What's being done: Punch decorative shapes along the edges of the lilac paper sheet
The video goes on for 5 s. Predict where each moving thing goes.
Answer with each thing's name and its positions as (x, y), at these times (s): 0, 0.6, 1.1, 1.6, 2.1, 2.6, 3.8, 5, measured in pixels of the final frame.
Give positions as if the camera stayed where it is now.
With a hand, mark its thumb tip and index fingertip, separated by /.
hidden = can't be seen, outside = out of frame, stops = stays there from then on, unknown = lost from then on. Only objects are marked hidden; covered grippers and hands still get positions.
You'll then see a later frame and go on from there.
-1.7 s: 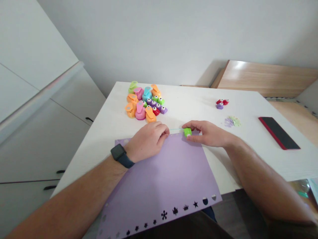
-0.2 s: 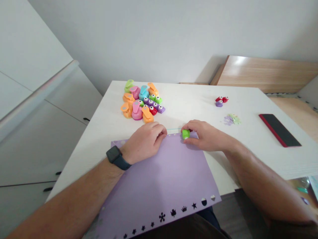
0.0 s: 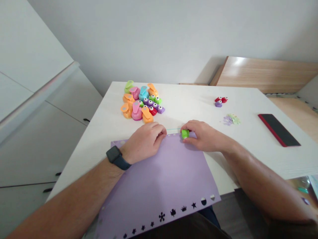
small green craft punch: (185, 134) (185, 134) (185, 134) (185, 134) (185, 134) (185, 134) (185, 134) (187, 127)
left hand: (164, 134)/(166, 137) (165, 135)/(166, 137) (164, 135)/(166, 138) (164, 135)/(166, 138) (165, 136)/(166, 137) (184, 148)/(181, 128) (189, 143)/(185, 134) (171, 135)/(172, 135)
right hand: (185, 140)/(183, 136) (184, 140)/(182, 136) (184, 140)/(182, 136) (183, 140)/(182, 135) (183, 140)/(182, 135) (184, 140)/(182, 135) (186, 139)/(184, 134) (188, 131)/(183, 123)

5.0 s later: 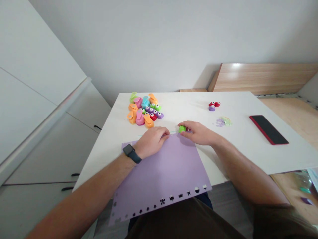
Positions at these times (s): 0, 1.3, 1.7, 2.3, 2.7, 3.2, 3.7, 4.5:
small green craft punch: (182, 129) hidden (211, 112) hidden hidden (209, 110) (210, 109) hidden

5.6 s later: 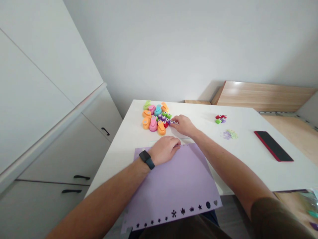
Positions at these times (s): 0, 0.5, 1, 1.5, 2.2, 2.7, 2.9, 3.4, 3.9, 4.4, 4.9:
small purple craft punch: (173, 123) (190, 128) (197, 133) (196, 137) (196, 138) (196, 138) (195, 138) (196, 137) (196, 140) stops
right hand: (171, 124)/(172, 121) (191, 130)/(191, 127) (198, 139)/(195, 130) (197, 143)/(191, 135) (197, 143)/(192, 135) (197, 142)/(192, 135) (197, 143)/(191, 136) (197, 142)/(192, 134) (198, 145)/(192, 137) (196, 146)/(190, 139) (195, 147)/(190, 140)

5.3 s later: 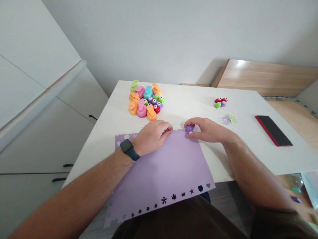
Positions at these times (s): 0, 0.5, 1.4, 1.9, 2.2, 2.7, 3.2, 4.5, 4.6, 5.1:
left hand: (170, 131)/(172, 132) (170, 131)/(172, 133) (171, 132)/(172, 133) (171, 132)/(172, 133) (171, 132)/(172, 133) (171, 132)/(172, 133) (180, 140)/(177, 126) (193, 141)/(191, 128) (191, 142)/(189, 126) (181, 134)/(180, 130)

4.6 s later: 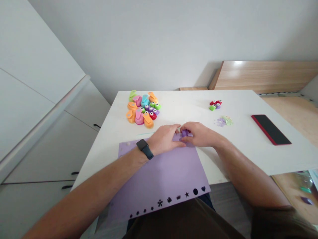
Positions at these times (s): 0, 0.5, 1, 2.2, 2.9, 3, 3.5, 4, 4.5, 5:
left hand: (185, 146)/(183, 131) (176, 139)/(175, 134) stops
right hand: (184, 139)/(182, 135) (183, 138)/(182, 134) (182, 138)/(179, 131) (197, 125)/(193, 123) (223, 117)/(218, 117) (219, 116)/(215, 115) (186, 131)/(184, 131) (186, 132)/(184, 132) (186, 132)/(186, 131) (187, 133)/(182, 130)

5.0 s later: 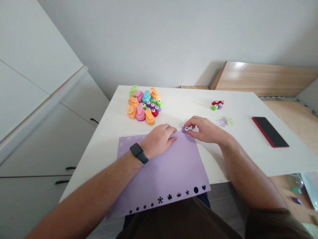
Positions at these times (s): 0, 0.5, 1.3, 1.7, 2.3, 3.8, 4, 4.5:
small purple craft punch: (185, 129) (188, 124) (192, 118) (193, 118) (194, 119) (206, 111) (204, 112) (202, 114)
left hand: (176, 138)/(177, 132) (176, 138)/(177, 133) (175, 138)/(175, 139) stops
right hand: (189, 132)/(185, 129) (190, 125)/(188, 122) (194, 117)/(194, 118) (194, 116)/(195, 118) (194, 118)/(195, 117) (205, 113)/(204, 110) (205, 114)/(203, 110) (202, 116)/(200, 112)

